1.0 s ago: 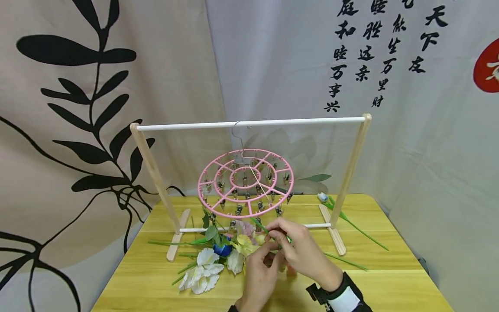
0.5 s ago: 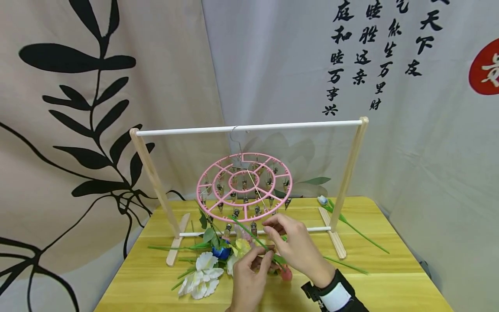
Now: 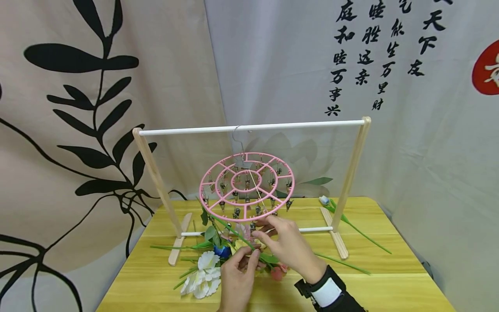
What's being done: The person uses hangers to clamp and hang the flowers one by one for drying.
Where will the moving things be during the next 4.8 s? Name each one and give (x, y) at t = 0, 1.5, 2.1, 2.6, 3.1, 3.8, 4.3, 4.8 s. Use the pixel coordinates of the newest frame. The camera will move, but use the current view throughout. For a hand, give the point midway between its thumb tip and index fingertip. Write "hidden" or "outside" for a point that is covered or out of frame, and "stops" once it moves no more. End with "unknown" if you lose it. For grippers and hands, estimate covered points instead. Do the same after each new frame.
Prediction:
pink tulip with green stem: (257, 250) (254, 254) (257, 254) (261, 253) (262, 256) (264, 263) (261, 262) (249, 257)
left hand: (258, 249) (256, 246) (259, 243) (261, 242) (261, 243) (259, 242) (255, 241) (242, 240)
right hand: (250, 228) (249, 227) (249, 228) (249, 227) (250, 227) (250, 227) (247, 226) (257, 241)

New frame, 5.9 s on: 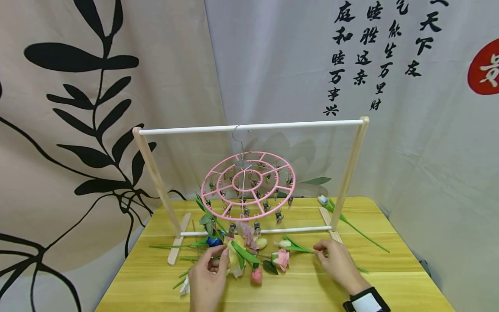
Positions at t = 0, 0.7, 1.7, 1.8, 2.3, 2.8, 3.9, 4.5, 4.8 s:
white tulip with green stem: (307, 250) (308, 254) (314, 245) (315, 242) (306, 241) (298, 250) (275, 246) (263, 247) (261, 246)
left hand: (226, 248) (257, 265) (286, 259) (287, 256) (294, 248) (293, 248) (270, 242) (263, 244) (262, 244)
right hand: (310, 251) (316, 255) (324, 248) (323, 243) (310, 242) (301, 244) (289, 230) (268, 221) (265, 225)

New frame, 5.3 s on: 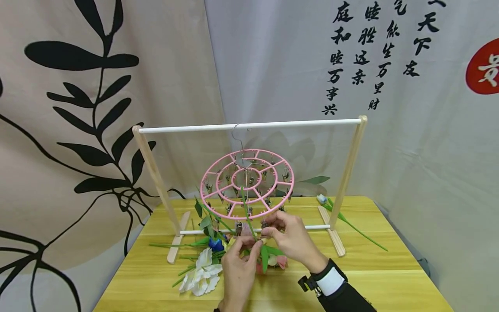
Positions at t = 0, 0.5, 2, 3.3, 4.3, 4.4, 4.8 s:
white tulip with green stem: (255, 237) (253, 237) (256, 233) (253, 234) (235, 238) (233, 237) (223, 232)
left hand: (258, 241) (255, 241) (260, 241) (255, 239) (231, 233) (228, 232) (218, 227)
right hand: (259, 227) (257, 226) (258, 227) (254, 224) (275, 243) (278, 246) (285, 251)

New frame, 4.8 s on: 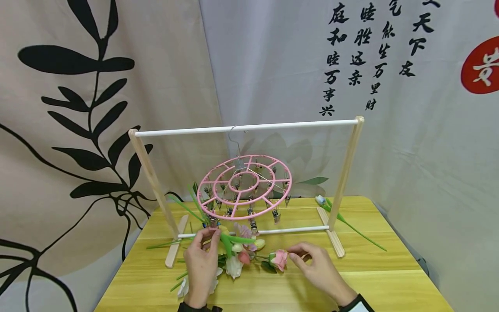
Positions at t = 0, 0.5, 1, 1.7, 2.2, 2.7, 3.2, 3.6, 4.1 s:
white tulip with green stem: (221, 235) (209, 225) (201, 220) (205, 227) stops
light blue tulip with green stem: (345, 222) (345, 222) (345, 222) (345, 222) (345, 222) (344, 223) (345, 229) (345, 237) (339, 243)
left hand: (216, 230) (204, 223) (196, 216) (197, 224) (199, 238) (225, 251) (249, 260) (264, 265) (274, 270)
right hand: (284, 253) (298, 254) (306, 256) (314, 256) (335, 241) (352, 233) (356, 242) (350, 247) (333, 255)

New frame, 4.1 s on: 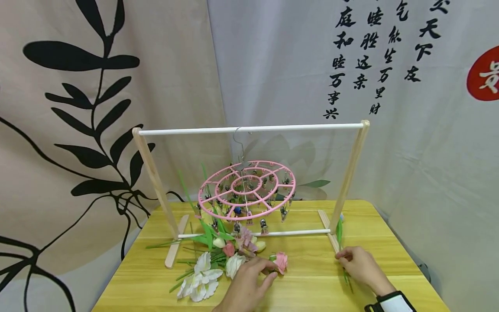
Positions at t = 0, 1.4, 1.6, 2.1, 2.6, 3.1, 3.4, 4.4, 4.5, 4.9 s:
light blue tulip with green stem: (342, 247) (301, 258) (291, 258) (255, 254) (225, 251) (222, 246) (221, 245) (227, 244) stops
left hand: (275, 273) (298, 253) (292, 254) (261, 257) (228, 254) (223, 248) (226, 245) (232, 245) stops
right hand: (334, 259) (285, 236) (275, 238) (248, 235) (219, 233) (224, 231) (220, 230) (224, 228) (226, 227) (229, 228)

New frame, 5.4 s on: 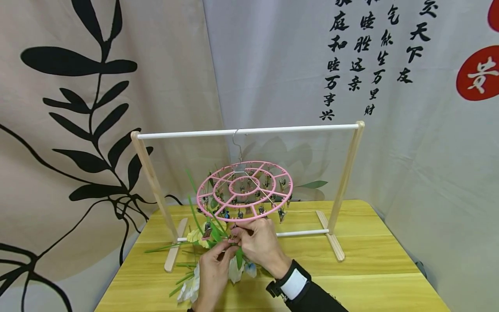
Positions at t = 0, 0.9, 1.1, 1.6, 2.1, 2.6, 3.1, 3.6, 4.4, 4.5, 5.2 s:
light blue tulip with green stem: (231, 244) (232, 242) (231, 241) (225, 239) (217, 235) (206, 230) (214, 239) stops
pink rose with thin stem: (280, 263) (280, 263) (280, 263) (280, 263) (280, 263) (280, 263) (267, 253) (265, 249) (293, 244) (299, 244) (314, 250)
left hand: (236, 244) (235, 241) (233, 240) (224, 235) (210, 229) (200, 225) (201, 232) (228, 254) (250, 265) (251, 265) (270, 266)
right hand: (228, 228) (228, 228) (227, 227) (230, 243) (252, 252) (266, 253) (256, 257) (258, 261) (296, 254) (303, 254) (311, 260)

